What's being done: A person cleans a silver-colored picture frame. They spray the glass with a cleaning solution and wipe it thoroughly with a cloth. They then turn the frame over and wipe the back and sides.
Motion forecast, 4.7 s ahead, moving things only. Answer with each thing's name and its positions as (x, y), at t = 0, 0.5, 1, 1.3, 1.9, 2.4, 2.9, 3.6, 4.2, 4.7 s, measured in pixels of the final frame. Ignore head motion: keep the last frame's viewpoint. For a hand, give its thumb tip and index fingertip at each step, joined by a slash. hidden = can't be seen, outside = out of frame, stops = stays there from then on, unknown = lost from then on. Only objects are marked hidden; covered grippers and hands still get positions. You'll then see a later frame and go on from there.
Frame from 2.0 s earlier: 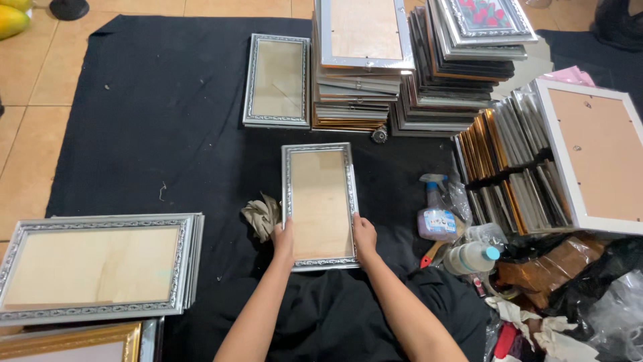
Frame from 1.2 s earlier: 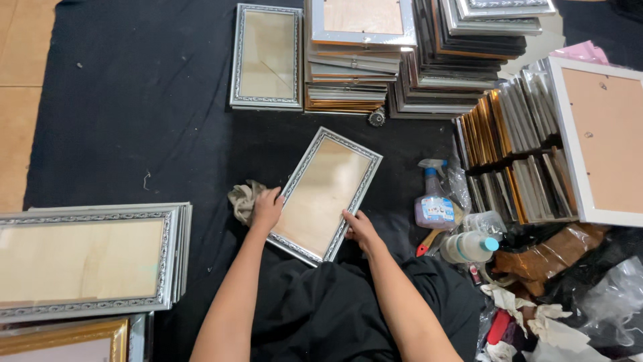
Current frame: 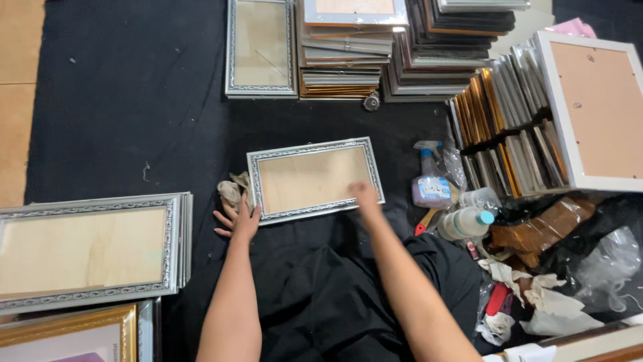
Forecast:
crumpled beige cloth: (234, 191) (234, 191) (234, 191) (234, 191) (234, 191) (234, 191) (233, 189) (333, 174) (361, 167) (349, 170)
spray bottle with blue nozzle: (430, 181) (430, 181) (407, 197) (388, 193) (365, 196) (395, 190) (416, 199) stops
left hand: (259, 205)/(245, 194) (256, 202)/(246, 189) (256, 201)/(246, 189) (255, 199)/(245, 188) (255, 199)/(245, 189) (256, 199)/(245, 189) (238, 198)/(232, 194) (265, 192)/(257, 176) (266, 197)/(257, 181) (262, 192)/(258, 180)
right hand: (352, 186)/(351, 189) (421, 174)/(438, 171) (401, 184)/(426, 173) (374, 176)/(378, 165) (342, 188)/(351, 191) (377, 177)/(388, 170) (385, 174)/(391, 152) (332, 175)/(333, 163) (351, 168)/(356, 166) (338, 176)/(336, 168)

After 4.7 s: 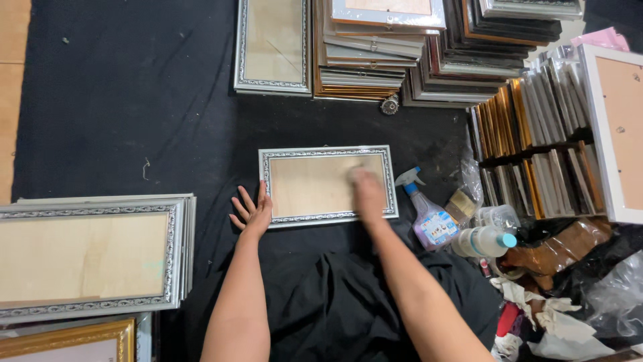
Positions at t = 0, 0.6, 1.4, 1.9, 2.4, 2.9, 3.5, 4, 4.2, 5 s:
crumpled beige cloth: (361, 176) (371, 181) (319, 199) (333, 215) (278, 221) (307, 209) (375, 204) (280, 209) (360, 199) (405, 184)
right hand: (349, 183)/(347, 174) (362, 188)/(365, 177) (323, 212)/(315, 199) (342, 223)/(327, 221) (289, 230)/(276, 226) (315, 221)/(301, 210) (379, 212)/(367, 202) (291, 218)/(281, 208) (364, 208)/(354, 197) (404, 191)/(403, 178)

